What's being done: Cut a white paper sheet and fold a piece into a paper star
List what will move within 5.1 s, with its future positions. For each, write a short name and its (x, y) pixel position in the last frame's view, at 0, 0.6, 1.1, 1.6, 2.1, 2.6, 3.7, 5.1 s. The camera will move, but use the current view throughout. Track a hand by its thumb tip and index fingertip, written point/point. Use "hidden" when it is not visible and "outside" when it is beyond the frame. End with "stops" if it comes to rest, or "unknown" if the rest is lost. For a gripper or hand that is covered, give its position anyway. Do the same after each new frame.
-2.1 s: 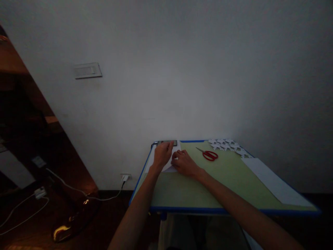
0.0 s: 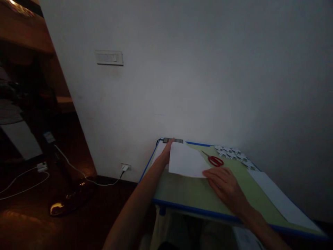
white paper sheet: (186, 160) (184, 165) (186, 161) (185, 163) (185, 166) (192, 164) (195, 157) (180, 140)
right hand: (209, 179)/(201, 175) (200, 146)/(201, 144) (196, 149)/(196, 147) (195, 158)/(188, 151) (191, 164)/(185, 153) (177, 169)/(178, 152) (185, 163)/(182, 157) (195, 143)/(191, 141)

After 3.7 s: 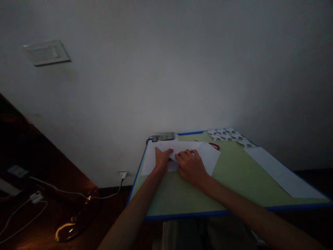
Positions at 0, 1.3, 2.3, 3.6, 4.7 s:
white paper sheet: (190, 151) (169, 135) (174, 135) outside outside
left hand: (173, 148)/(163, 146) (161, 137)/(159, 132) (172, 139)/(160, 129) (183, 194)/(178, 175) (187, 197)/(187, 190)
right hand: (179, 163)/(175, 158) (186, 141)/(180, 139) (192, 139)/(189, 137) (246, 226)/(253, 233) (267, 235)/(259, 236)

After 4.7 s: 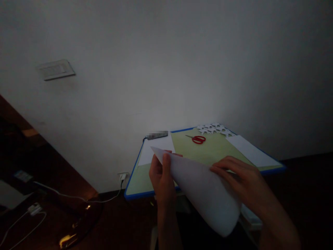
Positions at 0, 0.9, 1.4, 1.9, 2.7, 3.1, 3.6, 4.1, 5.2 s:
white paper sheet: (202, 189) (197, 191) (197, 194) (197, 203) (196, 204) (196, 196) (196, 196) (196, 196) (200, 200)
left hand: (166, 152)/(169, 155) (161, 154)/(166, 158) (153, 158)/(159, 158) (148, 162)/(155, 161) (142, 164)/(150, 163) (143, 163)/(150, 163) (144, 164)/(150, 162) (143, 165)/(149, 165) (145, 163)/(150, 159)
right hand: (213, 169)/(212, 174) (206, 174)/(205, 176) (206, 179)/(207, 181) (206, 184)/(207, 187) (206, 186)/(207, 188) (208, 185)/(208, 186) (208, 184)/(208, 185) stops

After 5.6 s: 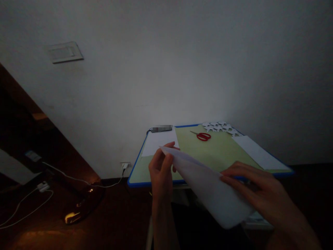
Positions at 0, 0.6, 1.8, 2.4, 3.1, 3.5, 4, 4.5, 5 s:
white paper sheet: (209, 187) (210, 190) (210, 193) (214, 195) (211, 192) (213, 197) stops
left hand: (171, 153)/(173, 145) (176, 150)/(177, 152) (174, 150)/(181, 157) (181, 151)/(191, 158) (175, 152)/(183, 152) (170, 150)/(180, 154) (174, 150)/(180, 151) (174, 150)/(179, 152) (173, 149)/(175, 152)
right hand: (223, 179)/(223, 183) (220, 178)/(216, 177) (219, 177)/(216, 177) (209, 172)/(204, 170) (211, 173)/(205, 170) (209, 175)/(203, 173) (210, 174)/(205, 172) stops

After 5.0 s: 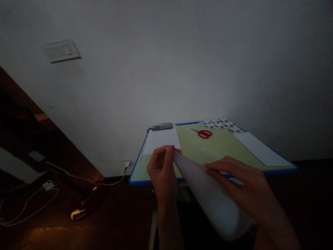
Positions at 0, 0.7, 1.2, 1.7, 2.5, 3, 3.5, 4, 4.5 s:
white paper sheet: (210, 193) (208, 189) (207, 188) (210, 189) (210, 189) (210, 187) (206, 181) stops
left hand: (170, 147)/(173, 149) (168, 147)/(173, 146) (186, 152)/(184, 152) (175, 145)/(172, 148) (176, 144)/(173, 147) (160, 144)/(168, 147) (155, 146)/(163, 148) (150, 148)/(162, 146) (147, 150)/(162, 148)
right hand: (209, 172)/(204, 170) (208, 171)/(203, 167) (210, 172)/(205, 165) (221, 172)/(214, 163) (220, 170)/(217, 167) (222, 171)/(220, 169) (222, 173)/(217, 171) (223, 174)/(218, 174) (224, 174)/(219, 173)

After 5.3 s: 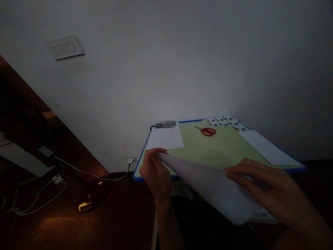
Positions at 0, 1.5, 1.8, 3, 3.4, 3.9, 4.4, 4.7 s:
white paper sheet: (216, 187) (223, 197) (219, 192) (226, 204) (225, 200) (223, 185) (221, 192) (220, 196)
left hand: (151, 149)/(164, 152) (160, 147)/(164, 141) (170, 147)/(173, 160) (165, 144)/(167, 148) (163, 144)/(166, 148) (157, 143)/(160, 145) (177, 147)/(180, 146) (170, 145)/(174, 158)
right hand: (231, 176)/(226, 178) (237, 175)/(235, 178) (235, 173)/(233, 175) (231, 177)/(231, 181) (230, 175)/(230, 179) (238, 170)/(238, 173) (232, 172)/(232, 175) (229, 173)/(229, 175)

